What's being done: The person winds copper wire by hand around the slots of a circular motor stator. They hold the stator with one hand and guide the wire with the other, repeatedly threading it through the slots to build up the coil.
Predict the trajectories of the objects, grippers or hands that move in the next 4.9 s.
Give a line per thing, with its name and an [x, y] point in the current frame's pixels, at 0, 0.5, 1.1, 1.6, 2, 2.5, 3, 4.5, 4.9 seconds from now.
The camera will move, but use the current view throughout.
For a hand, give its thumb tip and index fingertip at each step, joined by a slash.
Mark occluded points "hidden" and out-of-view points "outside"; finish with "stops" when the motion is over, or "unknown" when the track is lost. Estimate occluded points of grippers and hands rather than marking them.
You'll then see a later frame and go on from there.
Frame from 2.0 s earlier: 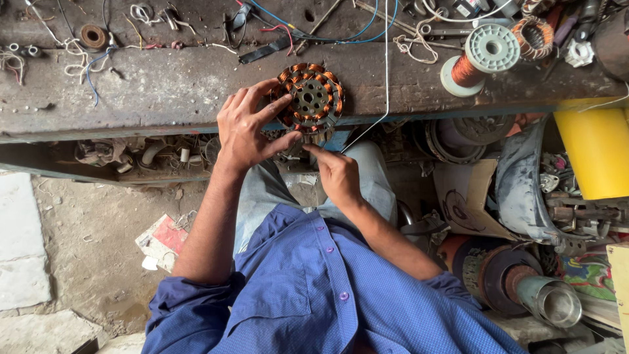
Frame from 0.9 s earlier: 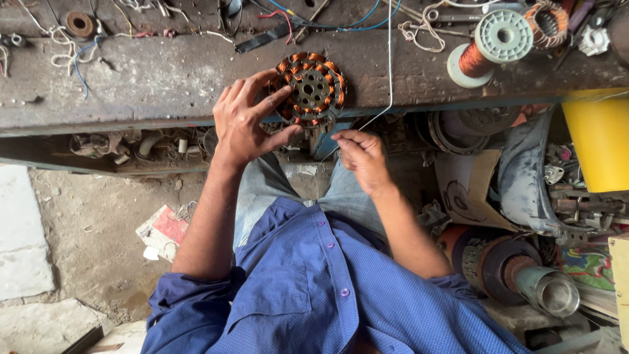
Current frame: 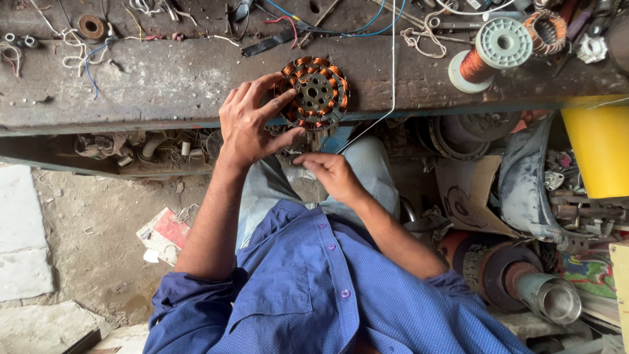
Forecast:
thin copper wire strand: [298, 157] [307, 144] [310, 138] [308, 139] [305, 141] [330, 152] [335, 141] [300, 156] [325, 134]
right hand: [305, 163]/[296, 161] [318, 150]/[303, 145] [316, 142]/[304, 137] [311, 146]/[302, 141] [308, 147]/[304, 136] [344, 156]/[334, 151] [347, 144]/[338, 143] [309, 150]/[298, 138] [336, 138]/[326, 132]

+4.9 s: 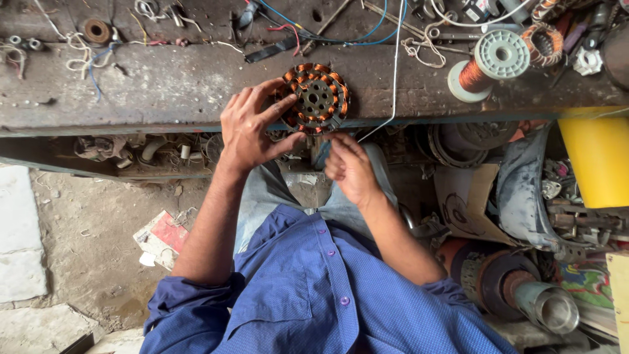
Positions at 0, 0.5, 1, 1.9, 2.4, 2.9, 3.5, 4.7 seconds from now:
round motor stator with copper coils: [313, 98] [313, 97] [312, 99] [312, 97] [313, 99] [313, 98] [308, 99] [303, 109]
thin copper wire strand: [325, 139] [329, 148] [299, 165] [326, 184] [325, 160] [325, 138] hidden [317, 148]
right hand: [337, 143]/[327, 137] [344, 152]/[333, 147] [305, 170]/[294, 164] [348, 194]/[335, 191] [305, 198]/[297, 150] [333, 141]/[323, 140] [308, 164]/[298, 162] [327, 148]/[316, 145]

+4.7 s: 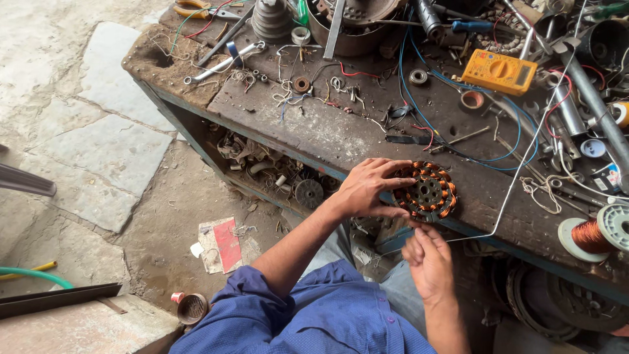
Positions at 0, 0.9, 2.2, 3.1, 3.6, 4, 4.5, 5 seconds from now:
round motor stator with copper coils: [425, 190] [438, 196] stops
thin copper wire strand: [411, 226] hidden [415, 225] [392, 241] [426, 249] [401, 242] [407, 219] [414, 236]
right hand: [419, 231]/[411, 223] [397, 230]/[388, 225] [426, 234]/[416, 227] [394, 252]/[389, 244] [438, 280]/[433, 269] [372, 268]/[376, 246] [412, 222]/[395, 223] [417, 241]/[408, 245]

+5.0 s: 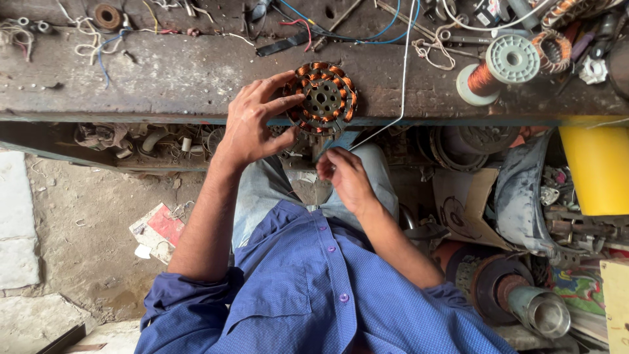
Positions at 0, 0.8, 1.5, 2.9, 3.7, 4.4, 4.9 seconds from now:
thin copper wire strand: [325, 149] [312, 161] [319, 144] [303, 154] [319, 170] [332, 159] [340, 154]
right hand: [331, 153]/[325, 161] [287, 179]/[280, 186] [322, 150]/[310, 130] [310, 160]/[303, 156] [310, 142]/[301, 146] [344, 166]/[336, 162] [355, 166]/[346, 163]

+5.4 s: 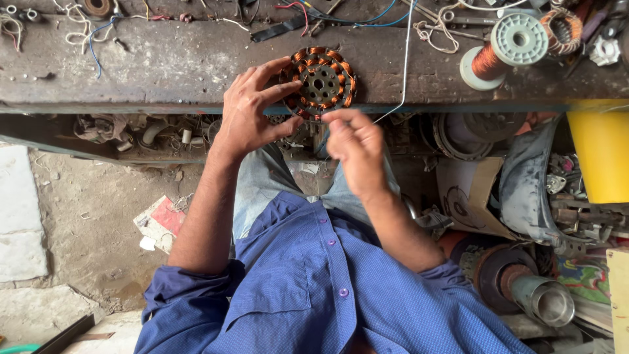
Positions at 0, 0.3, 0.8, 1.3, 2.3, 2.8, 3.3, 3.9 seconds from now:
thin copper wire strand: [323, 120] [331, 123] [311, 167] [342, 160] [310, 155] [311, 166] [331, 153] [319, 155]
right hand: [336, 123]/[326, 121] [349, 128]/[337, 127] [313, 171]/[307, 164] [361, 178]/[353, 175] [309, 160]/[305, 138] [324, 134]/[314, 158] [363, 143]/[358, 167] [341, 159]/[327, 165]

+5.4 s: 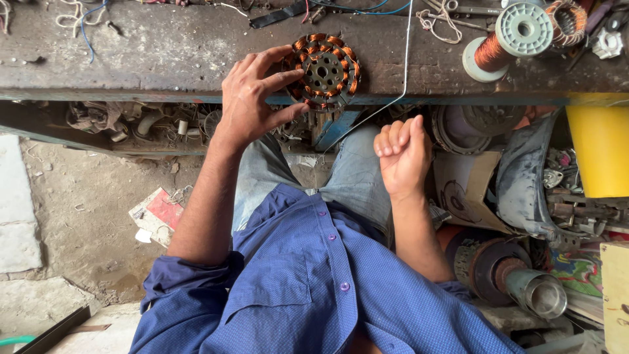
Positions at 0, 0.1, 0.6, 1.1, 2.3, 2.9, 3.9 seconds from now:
thin copper wire strand: [318, 162] [318, 162] [318, 162] hidden [315, 142] [315, 133] [331, 107]
left hand: [307, 112]/[299, 73] [308, 112]/[300, 74] [310, 111]/[301, 71] [309, 112]/[302, 72] [313, 120]/[317, 123] [297, 116]/[297, 125] [318, 117]/[321, 91]
right hand: [422, 118]/[406, 145] [418, 114]/[403, 140] [405, 125]/[399, 153] [309, 186]/[302, 202] [362, 179]/[358, 178] [333, 159]/[329, 162] [335, 114]/[328, 112]

